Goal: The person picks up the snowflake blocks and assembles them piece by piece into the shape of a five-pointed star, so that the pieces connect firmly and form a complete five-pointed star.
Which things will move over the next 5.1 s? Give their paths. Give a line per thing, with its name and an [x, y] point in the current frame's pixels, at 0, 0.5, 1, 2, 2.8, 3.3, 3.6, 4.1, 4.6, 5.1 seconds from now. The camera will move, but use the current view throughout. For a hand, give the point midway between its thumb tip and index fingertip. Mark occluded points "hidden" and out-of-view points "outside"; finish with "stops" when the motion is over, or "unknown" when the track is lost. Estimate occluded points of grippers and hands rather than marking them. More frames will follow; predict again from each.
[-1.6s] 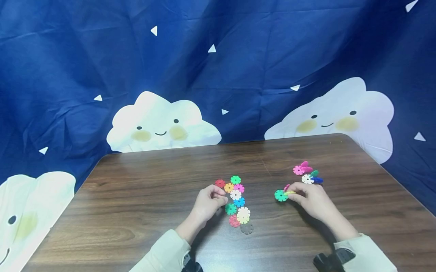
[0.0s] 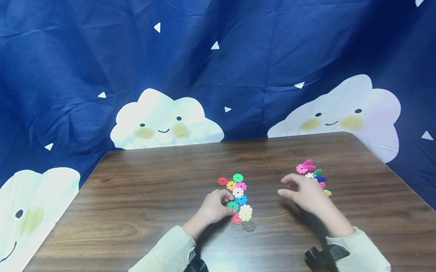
green snowflake block: [234, 206] [233, 206] [232, 206] [229, 194] [233, 193] [235, 193] [235, 195] [234, 192] [229, 188] [230, 190]
yellow snowflake block: [245, 216] [244, 213] [242, 210] [246, 196] [242, 190] [241, 190] [240, 190] [239, 188] [233, 184] [234, 184]
white snowflake block: [246, 210] [245, 210] [244, 208] [247, 199] stops
left hand: [239, 207] [238, 207] [238, 208] [233, 192] [236, 188] [237, 189] [238, 191] [236, 188] [232, 185] [231, 186]
right hand: [284, 187] [248, 211] [247, 210] [251, 195] [248, 188] [245, 191] [245, 192] [244, 187] [249, 201] [251, 227]

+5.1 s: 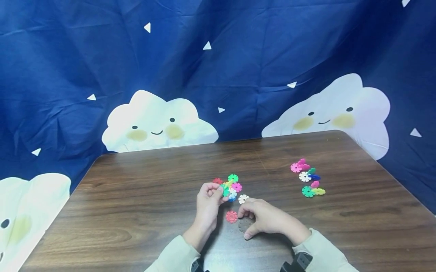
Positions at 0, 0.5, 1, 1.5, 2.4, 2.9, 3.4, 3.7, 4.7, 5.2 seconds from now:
green snowflake block: [225, 191] [226, 192] [225, 194] [227, 195] [232, 197] [234, 199] [234, 200] [233, 201] [259, 193] [292, 199]
yellow snowflake block: [229, 185] [229, 186] [229, 187] [232, 189] [237, 191] [238, 191] [238, 193] [237, 194] [265, 185] [298, 192]
brown snowflake block: [244, 226] [244, 225] [241, 220] [244, 200] [241, 197] [242, 197] [242, 199] [241, 198] [269, 191] hidden
left hand: [226, 187] [227, 188] [227, 190] [229, 191] [235, 193] [236, 196] [236, 196] [236, 197] [239, 207] [240, 217]
right hand: [247, 228] [249, 227] [248, 220] [247, 201] [248, 196] [247, 196] [247, 197] [245, 198] [274, 191] [305, 198]

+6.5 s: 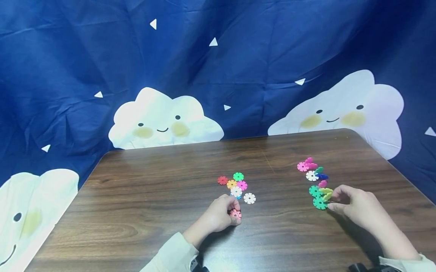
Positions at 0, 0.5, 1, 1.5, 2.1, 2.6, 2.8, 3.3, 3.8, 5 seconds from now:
white snowflake block: [250, 198] [250, 198] [249, 198] [250, 200] [250, 199] [248, 197] [247, 198] [246, 199] [243, 200] [233, 188]
coral red snowflake block: [236, 215] [234, 213] [235, 212] [235, 211] [234, 206] [234, 199] [235, 198] [236, 201] [238, 204] [228, 195]
left hand: [243, 218] [243, 216] [243, 215] [243, 214] [242, 202] [239, 194] [240, 194] [242, 195] [242, 198] [231, 189]
right hand: [334, 201] [296, 191] [258, 197] [254, 200] [255, 196] [253, 196] [253, 197] [251, 198] [250, 201] [251, 192]

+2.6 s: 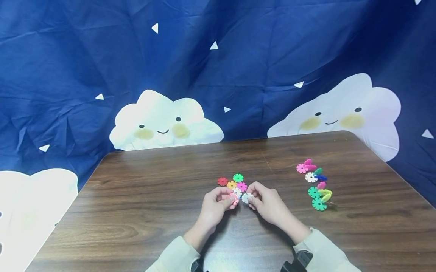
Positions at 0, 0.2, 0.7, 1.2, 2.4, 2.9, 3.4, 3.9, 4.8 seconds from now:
white snowflake block: [247, 198] [246, 199] [245, 199] [243, 201] [232, 190] [230, 188] [229, 186] [231, 185] [233, 187]
coral red snowflake block: [234, 199] [235, 199] [236, 202] [237, 205] [228, 196] [226, 195] [227, 194] [228, 193] [230, 195]
left hand: [239, 195] [240, 195] [241, 196] [242, 199] [231, 190] [227, 190] [227, 189] [229, 189] [232, 189]
right hand: [253, 197] [253, 198] [251, 199] [249, 202] [250, 193] [241, 191] [240, 193] [243, 185] [242, 191]

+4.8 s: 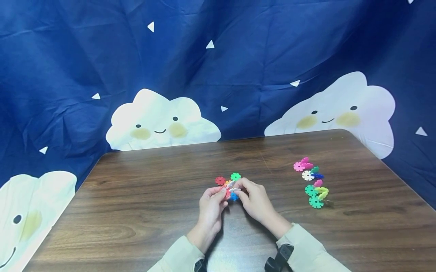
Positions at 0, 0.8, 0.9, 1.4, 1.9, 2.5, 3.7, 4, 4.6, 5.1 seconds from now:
coral red snowflake block: [228, 194] [228, 198] [227, 199] [225, 198] [220, 198] [215, 198] [218, 200] stops
white snowflake block: [235, 190] [233, 194] [232, 195] [231, 198] [229, 196] [226, 195] [227, 197] [227, 196] stops
left hand: [229, 188] [230, 192] [229, 193] [228, 186] [237, 187] [233, 190] [238, 194] stops
right hand: [240, 190] [238, 195] [238, 196] [239, 198] [238, 199] [248, 186] [246, 188] [246, 187] [249, 184] [247, 189]

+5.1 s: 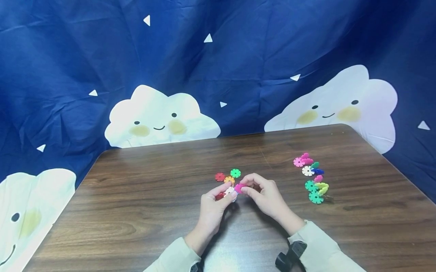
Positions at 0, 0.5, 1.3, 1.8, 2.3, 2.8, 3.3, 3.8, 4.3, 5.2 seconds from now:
green snowflake block: [316, 197] [316, 197] [316, 197] [316, 197] [315, 197] [314, 197] [319, 198] [317, 197] [302, 192] [273, 183]
yellow snowflake block: [323, 190] [323, 190] [323, 190] [323, 190] [322, 191] [322, 192] [322, 194] [321, 196] [303, 194] [270, 189]
brown snowflake block: [328, 198] [328, 198] [328, 198] [328, 198] hidden hidden hidden hidden hidden [277, 193]
right hand: [246, 186] [244, 188] [243, 187] [275, 181] [310, 189] [319, 194] [319, 199] [318, 199] [304, 190] [278, 178]

